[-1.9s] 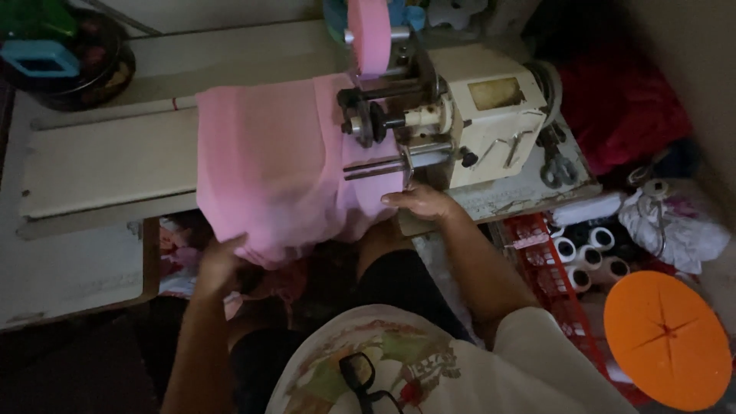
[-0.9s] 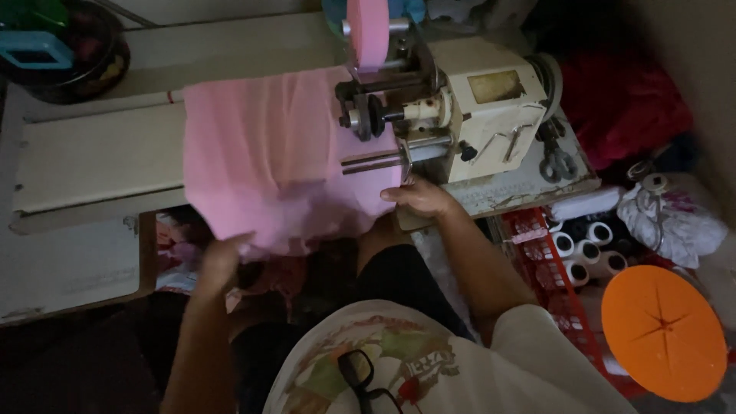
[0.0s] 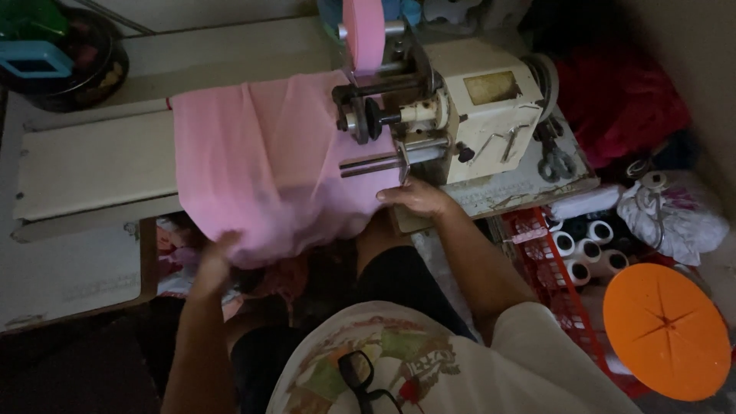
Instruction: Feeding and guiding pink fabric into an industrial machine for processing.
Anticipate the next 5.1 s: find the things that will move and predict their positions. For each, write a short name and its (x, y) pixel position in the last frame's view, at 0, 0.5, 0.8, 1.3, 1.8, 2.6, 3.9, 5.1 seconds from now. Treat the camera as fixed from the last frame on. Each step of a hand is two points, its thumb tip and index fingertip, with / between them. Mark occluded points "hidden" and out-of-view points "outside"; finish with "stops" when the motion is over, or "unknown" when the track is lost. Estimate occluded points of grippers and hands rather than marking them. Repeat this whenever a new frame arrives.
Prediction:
pink fabric sheet: (276, 167) (275, 167) (277, 166) (280, 166) (285, 163) (287, 163) (294, 166) (288, 160)
left hand: (240, 238)/(238, 230) (243, 234)/(232, 232) (262, 239)/(261, 232) (226, 214)/(237, 206) (287, 244)/(269, 239) (263, 233)/(261, 227) (291, 259)/(280, 240) (279, 241)/(273, 241)
right hand: (379, 198)/(365, 186) (382, 195)/(368, 182) (382, 195)/(369, 183) (388, 192)/(375, 182) (385, 194)/(372, 183) (387, 197)/(374, 187) (380, 190)/(383, 192) (385, 198)/(375, 191)

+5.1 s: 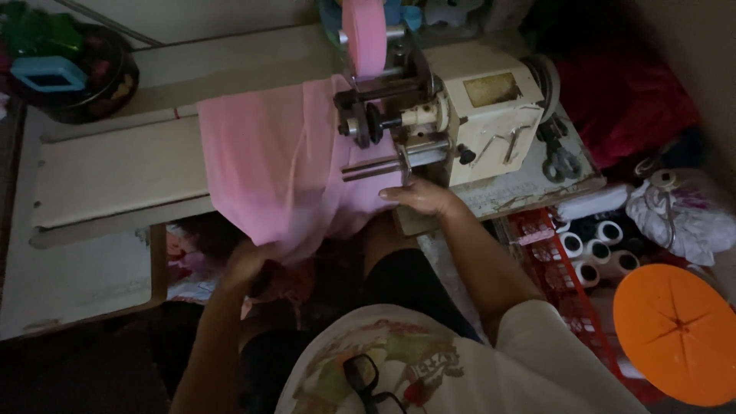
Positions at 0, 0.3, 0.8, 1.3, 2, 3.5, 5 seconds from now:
left hand: (284, 244)/(278, 244) (290, 249)/(277, 250) (240, 230)/(237, 234) (259, 232)/(258, 232) (278, 246)/(272, 237) (267, 246)/(269, 244) (297, 266)/(288, 272)

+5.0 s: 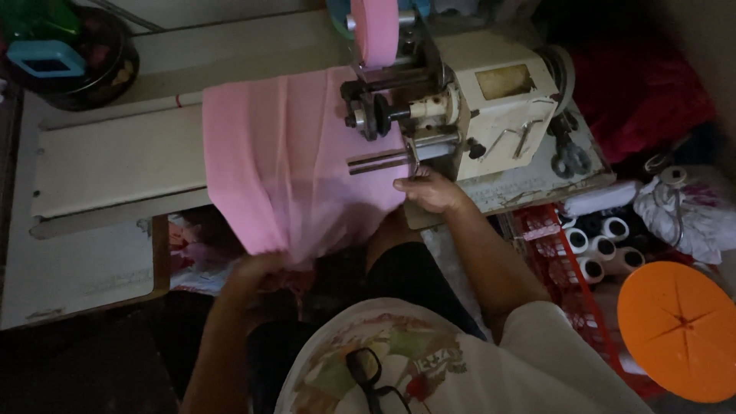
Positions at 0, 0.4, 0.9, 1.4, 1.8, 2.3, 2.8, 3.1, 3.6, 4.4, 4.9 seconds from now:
pink fabric sheet: (297, 161) (275, 159) (268, 154) (272, 151) (274, 153) (282, 153) (282, 156) (282, 155) (271, 163) (268, 157) (274, 151)
left hand: (301, 258)/(291, 264) (285, 205)/(253, 182) (308, 136)/(313, 118) (310, 140)/(317, 123) (306, 143)/(313, 125) (309, 158)/(323, 153) (222, 207)/(202, 202) (244, 216)/(241, 213) (209, 195)/(221, 184) (283, 140)/(297, 124) (290, 147)/(297, 130)
right hand: (395, 185)/(396, 187) (399, 196)/(395, 185) (381, 141)/(393, 132) (398, 117)/(390, 120) (403, 117)/(402, 97) (403, 182)/(421, 187) (385, 183)/(395, 194) (391, 184)/(393, 187) (382, 177)/(382, 180) (413, 140)/(409, 137) (394, 122)/(391, 130)

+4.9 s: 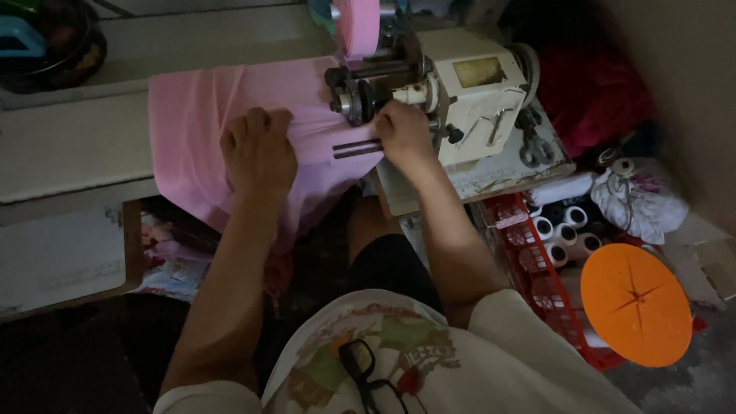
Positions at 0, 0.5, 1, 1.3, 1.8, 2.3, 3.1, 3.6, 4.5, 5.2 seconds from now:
pink fabric sheet: (259, 144) (261, 148) (258, 151) (262, 154) (260, 157) (256, 157) (264, 161) stops
left hand: (276, 139)/(283, 123) (281, 155)/(296, 145) (214, 216)/(174, 210) (247, 242)/(241, 233) (226, 220)/(230, 232) (244, 246)/(228, 249) (239, 235)/(228, 240) (239, 236)/(231, 240) (258, 233)/(246, 224) (253, 239)/(239, 235)
right hand: (379, 116)/(375, 124) (414, 160)/(409, 164) (382, 186)/(378, 183) (371, 192)/(372, 192) (373, 184)/(373, 185) (364, 185)/(367, 188) (372, 191)/(364, 188) (371, 187)/(364, 188) (375, 181)/(368, 183) (367, 188)/(365, 190)

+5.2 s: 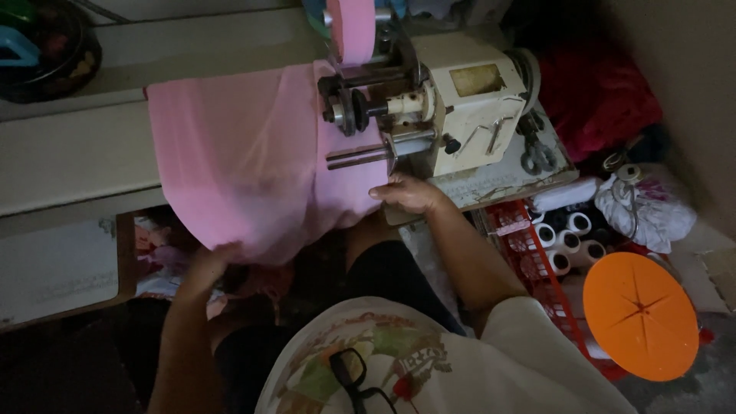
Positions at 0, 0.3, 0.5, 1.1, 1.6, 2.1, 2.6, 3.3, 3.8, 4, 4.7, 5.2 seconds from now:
pink fabric sheet: (259, 159) (261, 157) (261, 158) (263, 157) (268, 156) (269, 153) (271, 156) (273, 150) (278, 160) (284, 161) (271, 163) (273, 160)
left hand: (250, 242)/(237, 238) (247, 232)/(242, 230) (223, 221)/(221, 218) (222, 224)/(221, 222) (267, 241)/(262, 242) (229, 214)/(226, 207) (259, 234)/(243, 229) (266, 227)/(252, 212) (228, 236)/(229, 225) (279, 266)/(283, 265) (207, 222)/(228, 209) (266, 263)/(247, 254)
right hand: (364, 193)/(363, 195) (372, 187)/(363, 181) (372, 185)/(362, 179) (369, 187)/(357, 178) (370, 187)/(359, 176) (366, 185)/(361, 183) (372, 189)/(360, 174) (371, 180)/(374, 184) (376, 185)/(372, 184) (374, 188)/(370, 188) (376, 186)/(373, 181) (372, 190)/(377, 190)

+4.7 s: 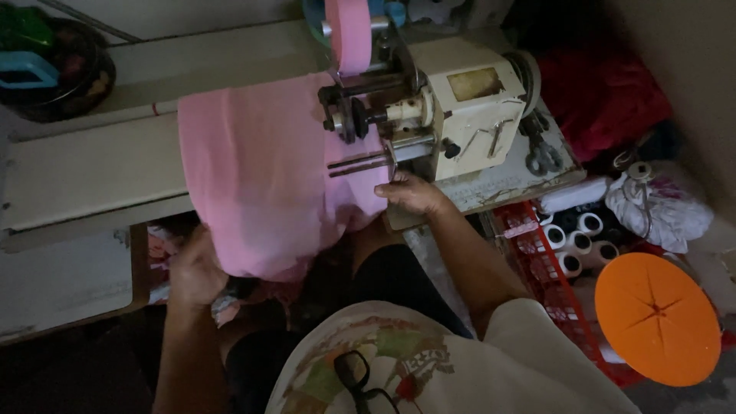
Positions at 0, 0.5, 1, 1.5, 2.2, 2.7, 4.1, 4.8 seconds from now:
pink fabric sheet: (273, 173) (275, 169) (263, 171) (260, 176) (254, 171) (258, 168) stops
left hand: (212, 231)/(232, 219) (271, 270)/(253, 262) (258, 280)/(248, 257) (199, 249)/(213, 251) (214, 233)/(215, 231) (224, 235)/(220, 239) (205, 234)/(207, 234) (233, 242)/(235, 237)
right hand: (376, 191)/(374, 186) (372, 195)/(376, 196) (374, 179)/(367, 168) (370, 188)/(369, 191) (370, 195)/(356, 186) (374, 195)/(360, 187) stops

